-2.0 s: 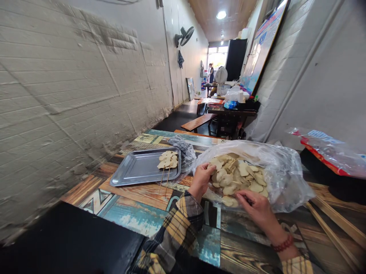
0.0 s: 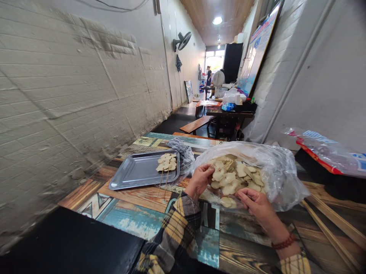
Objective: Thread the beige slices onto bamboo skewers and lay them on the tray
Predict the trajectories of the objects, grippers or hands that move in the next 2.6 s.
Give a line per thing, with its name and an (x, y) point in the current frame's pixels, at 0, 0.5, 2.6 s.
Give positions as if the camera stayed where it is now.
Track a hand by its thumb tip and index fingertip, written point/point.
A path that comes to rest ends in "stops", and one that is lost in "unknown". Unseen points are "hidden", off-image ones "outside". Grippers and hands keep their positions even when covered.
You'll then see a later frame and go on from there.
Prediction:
bamboo skewer with beige slices: (230, 189) (229, 189) (156, 169)
left hand: (218, 168)/(216, 168) (218, 167)/(216, 170) (218, 172)/(223, 175)
right hand: (236, 192)/(236, 200) (234, 193)/(234, 201) (163, 178)/(163, 182)

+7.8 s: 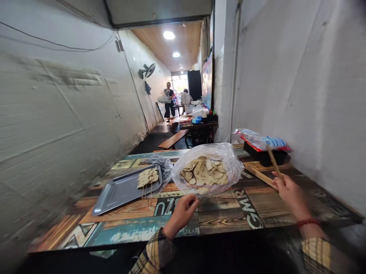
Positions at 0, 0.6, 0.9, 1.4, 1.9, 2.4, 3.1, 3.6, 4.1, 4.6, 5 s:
bunch of bamboo skewers: (276, 167) (273, 190) (279, 192) stops
single bamboo skewer: hidden hidden (213, 196) (223, 196) (231, 182) (227, 182) (225, 180) (225, 177) (226, 175) (225, 176) (218, 178)
beige slice: hidden hidden hidden hidden hidden hidden hidden hidden (199, 165) (197, 183) (199, 177)
left hand: (199, 201)/(196, 209) (206, 203)/(206, 211) (208, 197)/(208, 203) (197, 173)/(198, 175) (196, 169)/(198, 168) (196, 169)/(193, 163) (201, 169)/(197, 169) (202, 169)/(203, 165) (201, 167)/(200, 166) (196, 183)/(195, 183) (198, 177)/(196, 179)
right hand: (276, 178)/(273, 175) (251, 181)/(246, 175) (220, 201)/(213, 198) (214, 173)/(213, 175) (224, 166)/(222, 168) (222, 167)/(219, 169) (221, 168)/(218, 169) (221, 167)/(218, 168) (222, 166)/(219, 168) (221, 168)/(218, 169) (215, 171)/(212, 171)

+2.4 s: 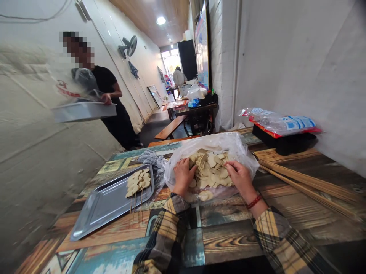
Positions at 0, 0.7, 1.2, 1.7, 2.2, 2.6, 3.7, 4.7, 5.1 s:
single bamboo skewer: (234, 183) (233, 181) (232, 177) (233, 175) (231, 176) (223, 180) (224, 189) (209, 194) (210, 194)
beige slice: hidden hidden hidden (197, 164) (197, 184) (198, 180) (196, 176) stops
left hand: (194, 167)/(191, 159) (200, 166)/(196, 166) (202, 166)/(203, 161) (200, 167)/(199, 164) (196, 185)/(195, 186) (197, 180)/(194, 182) (195, 176)/(193, 169) (192, 175)/(188, 167) (194, 176)/(190, 167)
right hand: (227, 165)/(224, 166) (226, 165)/(222, 166) (226, 164)/(222, 166) (228, 164)/(224, 165) (226, 166)/(222, 166) (219, 172)/(214, 169) (215, 176)/(210, 169) (204, 193)/(197, 187) (204, 192)/(197, 187)

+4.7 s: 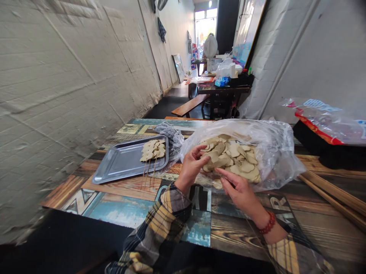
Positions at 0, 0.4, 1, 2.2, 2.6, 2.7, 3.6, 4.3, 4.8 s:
single bamboo skewer: (225, 181) (227, 181) (226, 179) (225, 173) (225, 173) (226, 172) (228, 174) (225, 175) (231, 169)
beige slice: (212, 158) (215, 158) (216, 159) (218, 160) (219, 159) (220, 159) (224, 162) (219, 161) (224, 164)
left hand: (213, 157)/(208, 147) (215, 159)/(210, 148) (217, 160)/(212, 149) (216, 160)/(213, 154) (215, 160)/(213, 151) (215, 160)/(213, 152) (222, 163)/(218, 170) (217, 157)/(211, 168) (217, 156)/(219, 160)

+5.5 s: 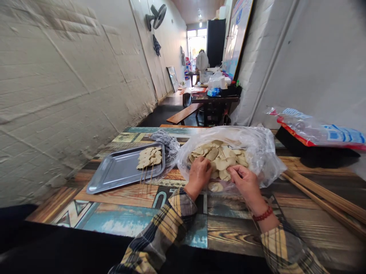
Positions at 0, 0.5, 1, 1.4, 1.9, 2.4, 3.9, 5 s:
single bamboo skewer: (230, 170) (229, 171) (230, 171) (230, 171) (231, 170) (221, 178) stops
beige slice: (222, 164) (222, 165) (222, 166) (223, 166) (224, 165) (215, 176) stops
left hand: (210, 168)/(212, 169) (212, 170)/(213, 168) (212, 169)/(212, 166) (212, 170)/(214, 167) (209, 165)/(207, 165) (208, 164)/(204, 155) (202, 162)/(202, 159) (206, 163)/(203, 161)

